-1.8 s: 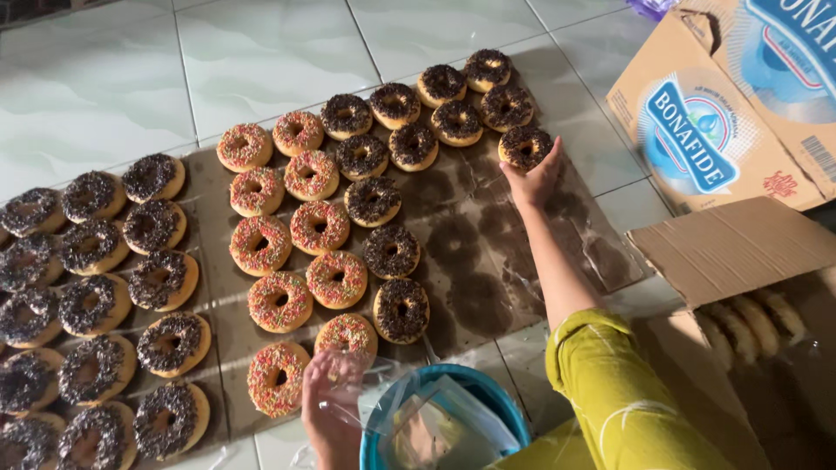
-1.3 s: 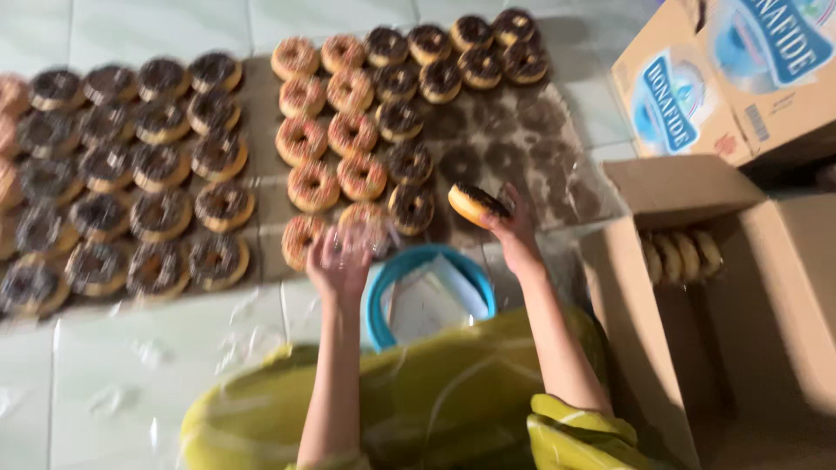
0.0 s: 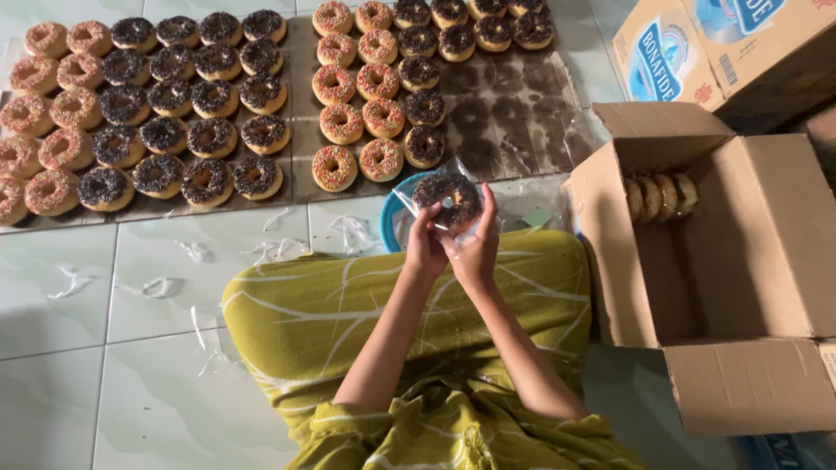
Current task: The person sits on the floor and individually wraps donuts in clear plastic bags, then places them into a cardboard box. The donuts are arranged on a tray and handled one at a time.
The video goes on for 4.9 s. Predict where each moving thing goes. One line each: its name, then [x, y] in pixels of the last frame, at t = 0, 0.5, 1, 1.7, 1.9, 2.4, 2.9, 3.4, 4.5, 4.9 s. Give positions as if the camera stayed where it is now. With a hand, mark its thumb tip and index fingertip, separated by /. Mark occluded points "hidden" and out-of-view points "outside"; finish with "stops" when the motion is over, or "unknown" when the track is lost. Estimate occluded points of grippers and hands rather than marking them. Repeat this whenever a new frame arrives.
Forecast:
chocolate sprinkle donut: [447, 200] [448, 197] [420, 192] [411, 191] [410, 192] [416, 191] [422, 201] [405, 197] [457, 230] [455, 239]
clear plastic bag: [441, 198] [444, 197] [423, 193] [411, 195] [409, 197] [416, 197] [419, 206] [409, 204] [456, 221] [453, 229]
left hand: [434, 205]/[447, 194] [446, 209]/[450, 194] [425, 205]/[419, 196] [371, 184]/[414, 173] [364, 186]/[411, 172] [372, 182]/[419, 172] [379, 186]/[421, 181] [357, 187]/[409, 172] [424, 204]/[432, 207] [427, 204]/[434, 207]
right hand: [433, 226]/[486, 184] [447, 227]/[487, 185] [476, 213]/[468, 209] [428, 232]/[428, 233] [416, 251]/[414, 237] [406, 259]/[411, 258] [411, 264]/[416, 266] [458, 231]/[468, 235] [485, 197]/[487, 201] [480, 208]/[474, 205]

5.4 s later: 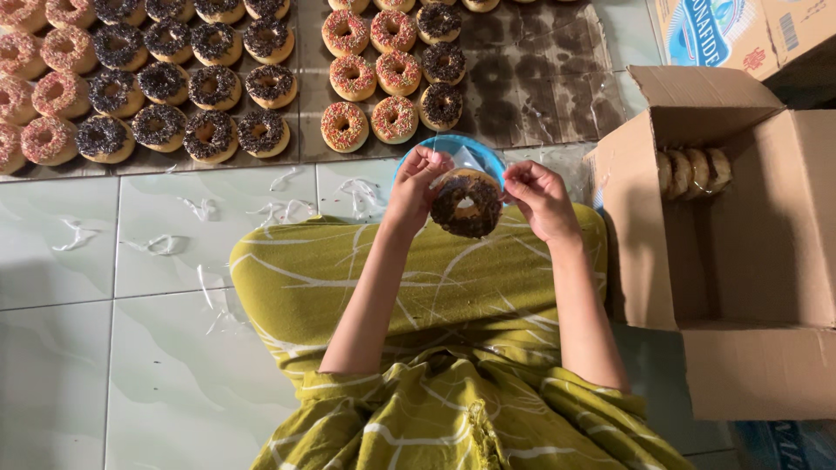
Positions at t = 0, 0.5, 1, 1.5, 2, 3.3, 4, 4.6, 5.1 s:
chocolate sprinkle donut: [466, 204] [466, 194] [478, 194] [510, 194] [508, 195] [502, 171] [458, 180] [467, 185] [473, 190]
clear plastic bag: [466, 197] [466, 187] [477, 187] [507, 188] [508, 191] [497, 168] [456, 177] [467, 182] [476, 183]
left hand: [436, 155]/[434, 161] [437, 157]/[428, 164] [435, 148]/[430, 161] [464, 165]/[459, 175] [478, 154]/[471, 166] [493, 165]/[501, 150] [444, 162]/[445, 147] [456, 176]/[454, 156] [482, 178]/[477, 149]
right hand: [510, 186]/[508, 178] [508, 182]/[500, 165] [525, 161]/[521, 167] [550, 145]/[545, 156] [553, 150]/[544, 160] [554, 192]/[553, 178] [530, 158]/[529, 162] [493, 167]/[493, 157] [492, 166]/[497, 167]

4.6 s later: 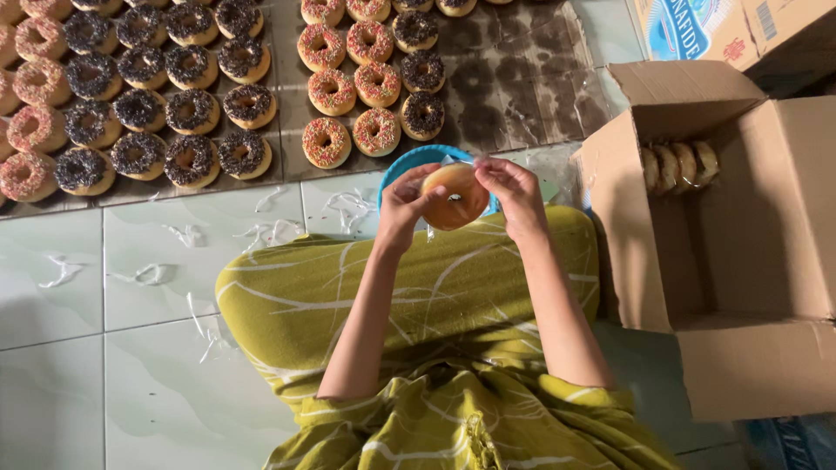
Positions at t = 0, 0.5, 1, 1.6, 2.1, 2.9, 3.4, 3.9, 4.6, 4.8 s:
left hand: [442, 189]/[439, 167] [468, 189]/[461, 160] [458, 177]/[457, 167] [453, 180]/[451, 176] [443, 173]/[442, 173] [424, 167]/[440, 167] [404, 156]/[426, 152] [425, 159]/[440, 157] [387, 158]/[421, 150] [401, 157]/[438, 152]
right hand: [478, 176]/[478, 166] [477, 176]/[482, 176] [468, 184]/[465, 173] [460, 183]/[459, 185] [479, 168]/[478, 178] [496, 151]/[498, 155] [491, 151]/[489, 159] [475, 163]/[476, 165] [462, 209]/[481, 161] [466, 215]/[475, 167]

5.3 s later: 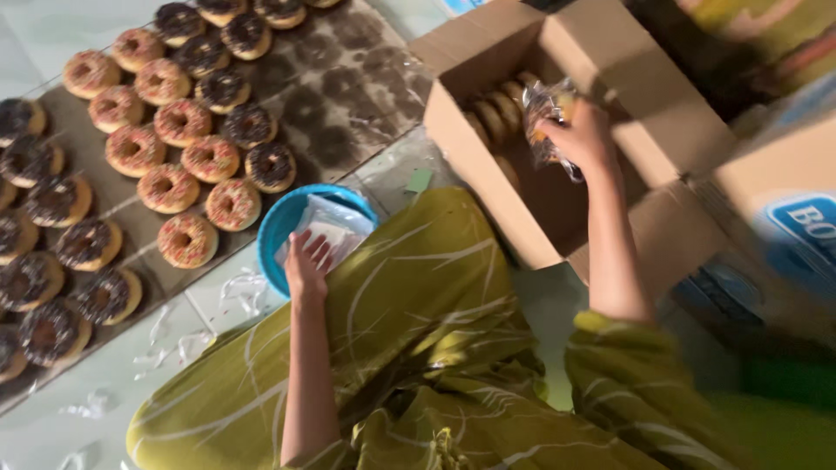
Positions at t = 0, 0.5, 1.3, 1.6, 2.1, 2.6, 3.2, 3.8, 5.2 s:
chocolate sprinkle donut: [551, 120] [498, 174] [520, 159] stops
clear plastic bag: [549, 123] [501, 172] [520, 159] stops
clear plastic bag: hidden hidden hidden [320, 233] [313, 242] [295, 253] [287, 282] [270, 309] [221, 257]
left hand: [291, 235]/[311, 229] [319, 246]/[302, 236] [326, 245]/[327, 247] [326, 250]/[315, 243] [309, 245]/[293, 246] [276, 240]/[274, 237] [275, 248]/[295, 251] [272, 319]/[226, 312] [172, 259]/[198, 244]
right hand: [537, 126]/[549, 111] [515, 159]/[512, 154] [378, 170]/[378, 173] [330, 231]/[327, 224] [319, 227]/[319, 226] [297, 235]/[291, 229] [288, 270]/[285, 294] [256, 294]/[203, 299] [294, 161]/[296, 165]

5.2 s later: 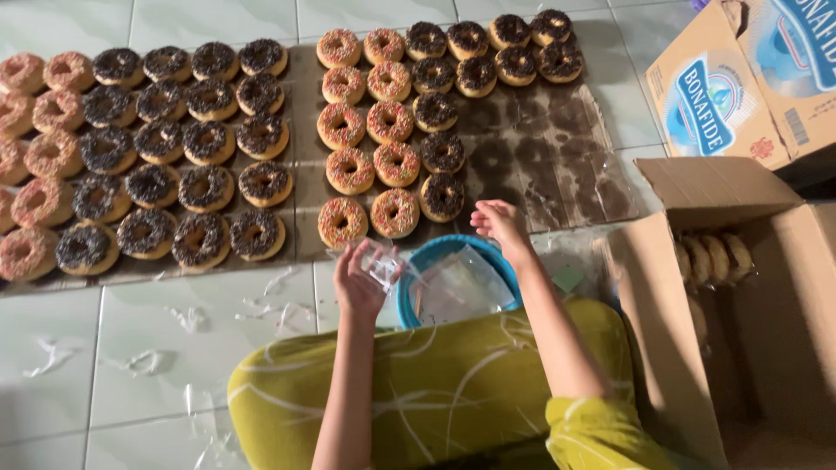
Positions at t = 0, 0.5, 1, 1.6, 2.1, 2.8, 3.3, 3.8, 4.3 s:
chocolate sprinkle donut: [441, 196] [441, 196] [454, 190] [452, 300] [437, 293] [428, 282] [459, 271] [431, 298] [437, 302]
clear plastic bag: [380, 265] [376, 258] [379, 261] [421, 293] [436, 296] [434, 292] [461, 273] [431, 323] [438, 330]
left hand: [345, 248]/[365, 242] [351, 237]/[372, 231] [345, 243]/[369, 237] [359, 283]/[370, 256] [408, 296]/[405, 259] [426, 300]/[429, 277] [449, 307]/[428, 286] [389, 308]/[431, 284] [400, 303]/[435, 283]
right hand: [477, 209]/[473, 211] [448, 204]/[451, 205] [476, 201]/[470, 196] [499, 305]/[478, 288] [469, 332]/[484, 298] [514, 319]/[477, 317] [503, 312]/[498, 310] [454, 378]/[449, 365] [446, 411]/[450, 410]

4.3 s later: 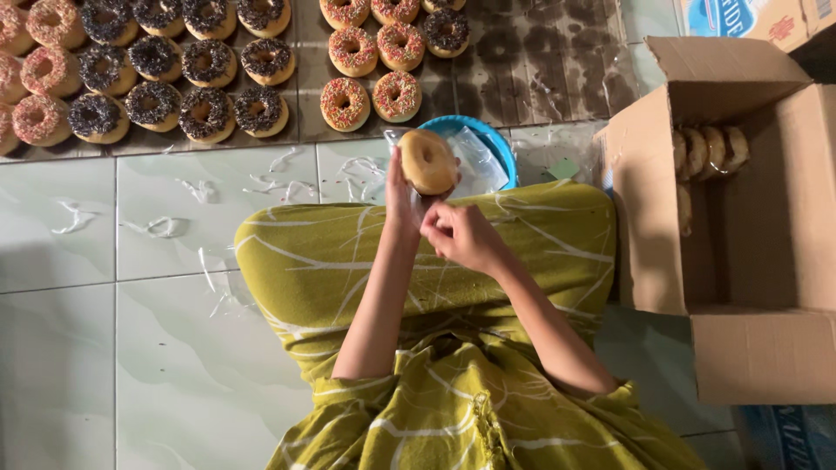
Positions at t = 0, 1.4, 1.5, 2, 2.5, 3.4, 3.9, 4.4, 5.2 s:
chocolate sprinkle donut: [427, 162] [459, 198] [457, 197] [455, 197] [454, 184] [447, 180] [494, 172] [765, 205] [685, 201]
clear plastic bag: [423, 170] [459, 184] [458, 183] [457, 186] [455, 175] [460, 182] [495, 166] [765, 202] [686, 201]
left hand: [389, 145]/[425, 137] [424, 160]/[429, 166] [420, 159]/[425, 165] [415, 153]/[420, 160] [410, 147]/[414, 152] [390, 143]/[398, 153] [441, 149]/[447, 153] [445, 186]/[434, 163] [439, 179]/[433, 168]
right hand: [424, 234]/[428, 235] [496, 157]/[488, 166] [489, 160]/[483, 168] [493, 167]/[487, 168] [494, 168]/[486, 160] [530, 152]/[507, 167] [487, 189]/[508, 163] [737, 213]/[747, 220] [699, 185]/[702, 189]

